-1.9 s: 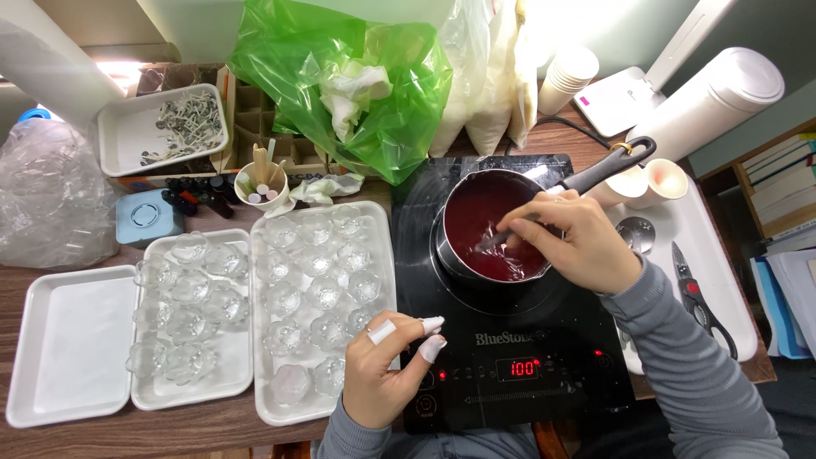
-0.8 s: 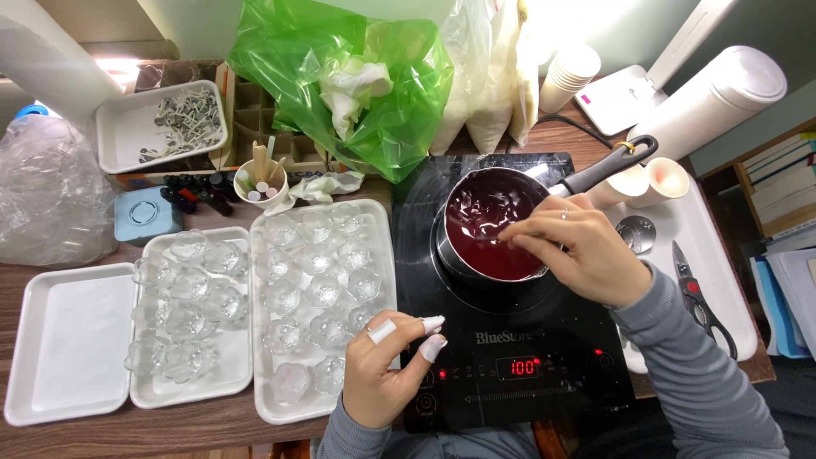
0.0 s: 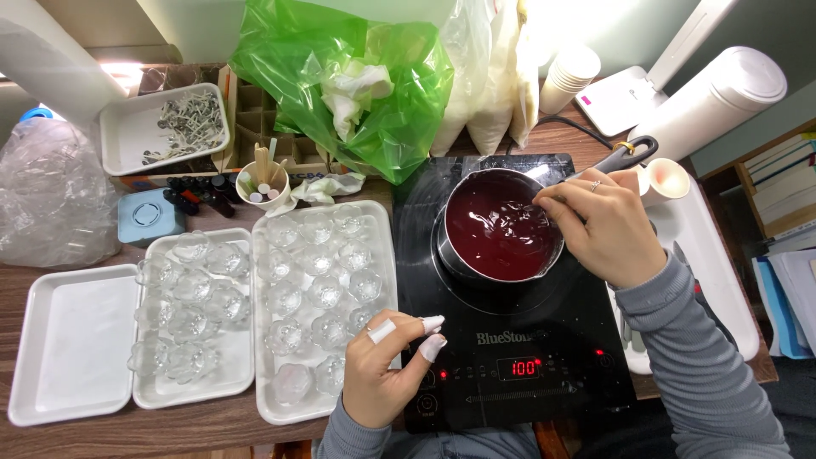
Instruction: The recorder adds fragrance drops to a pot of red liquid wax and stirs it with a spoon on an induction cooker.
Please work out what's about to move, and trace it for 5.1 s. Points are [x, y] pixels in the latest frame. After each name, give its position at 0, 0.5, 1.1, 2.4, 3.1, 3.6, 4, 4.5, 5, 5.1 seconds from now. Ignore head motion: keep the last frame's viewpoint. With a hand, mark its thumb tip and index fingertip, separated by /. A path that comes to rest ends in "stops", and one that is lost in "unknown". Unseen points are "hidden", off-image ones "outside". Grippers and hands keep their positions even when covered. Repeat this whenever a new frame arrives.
metal spoon: [530, 208] [530, 241] [504, 212] [540, 198] [493, 235] [540, 211] [493, 207] [521, 246] [538, 212] [542, 212]
right hand: [544, 201]/[541, 197] [544, 232]/[537, 237] [516, 211]/[509, 205] [543, 188]/[546, 193] [513, 242]/[502, 238] [547, 209]/[544, 212] [509, 207]/[500, 201] [532, 225]/[524, 229] [573, 187]/[576, 190] [578, 186]/[586, 195]

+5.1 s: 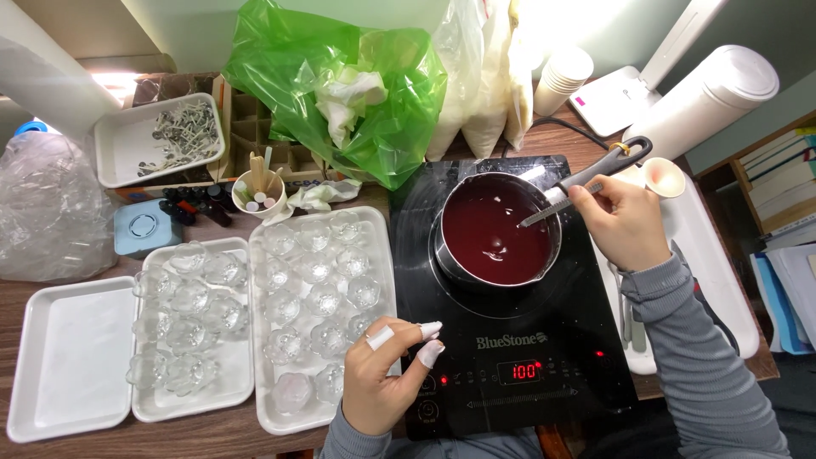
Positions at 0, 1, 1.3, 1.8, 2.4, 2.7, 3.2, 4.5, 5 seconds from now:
metal spoon: [538, 217] [494, 256] [498, 265] [503, 214] [534, 243] [521, 232] [545, 221] [546, 235] [539, 223]
right hand: [574, 191]/[581, 200] [517, 259]/[507, 252] [523, 263]/[513, 258] [522, 221]/[516, 216] [564, 214]/[553, 219] [577, 200]/[560, 206] [608, 209]/[596, 208] [584, 205]/[574, 210] [607, 199]/[591, 201]

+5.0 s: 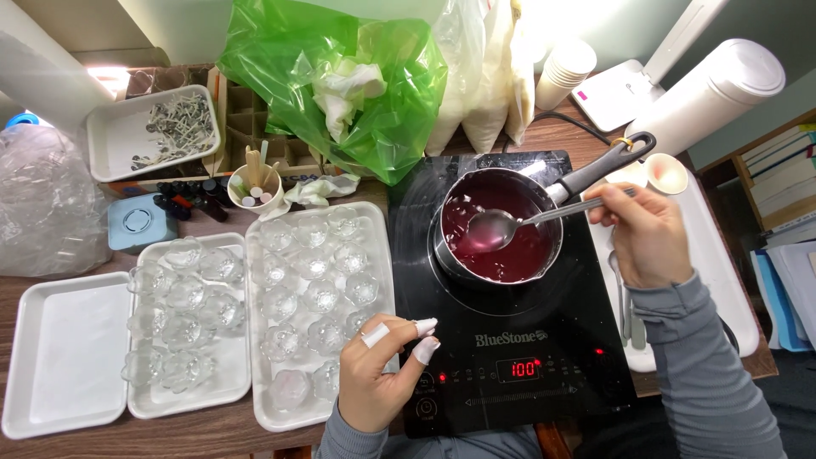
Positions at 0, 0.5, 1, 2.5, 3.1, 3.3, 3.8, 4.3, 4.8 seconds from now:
metal spoon: [542, 217] [568, 201] [517, 213] [543, 236] [562, 204] [584, 197] [557, 211] [534, 237] [568, 203]
right hand: [611, 192]/[595, 195] [614, 197]/[607, 194] [544, 210]/[536, 208] [580, 208]/[569, 213] [639, 184]/[622, 187] [666, 186]/[645, 188] [596, 199]/[590, 203] [585, 215]/[569, 219] [647, 189]/[628, 189]

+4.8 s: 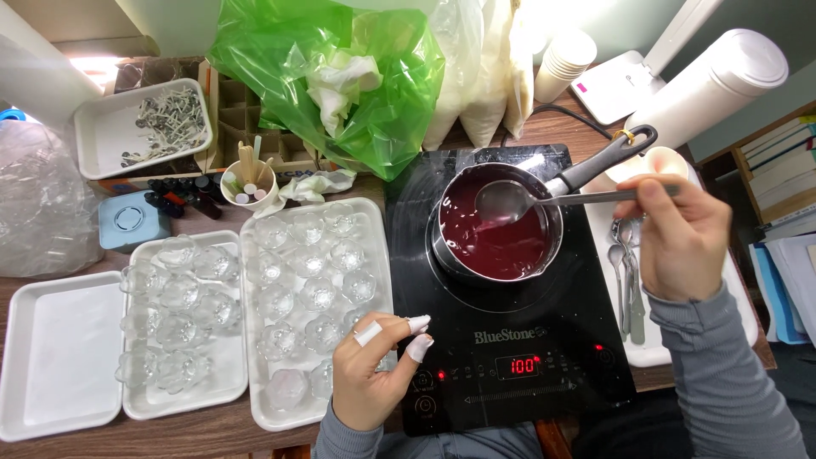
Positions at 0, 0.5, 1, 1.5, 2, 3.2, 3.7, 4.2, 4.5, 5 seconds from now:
metal spoon: [567, 200] [553, 208] [543, 237] [553, 212] [560, 209] [532, 218] [520, 212] stops
left hand: [427, 336]/[420, 319] [426, 336]/[420, 319] [426, 335]/[419, 318] [426, 337]/[417, 319] [426, 337]/[417, 317] [425, 337]/[416, 317] [407, 334]/[399, 314] [347, 343]/[322, 316] [258, 304]/[214, 279] [213, 266]/[118, 242]
right hand: [647, 186]/[628, 186] [590, 219]/[588, 215] [582, 211]/[572, 216] [619, 196]/[604, 196] [603, 186]/[596, 183] [573, 203]/[571, 199] [543, 216]/[545, 205] [345, 312]/[334, 294] [243, 266]/[230, 252] [195, 223]/[182, 199]

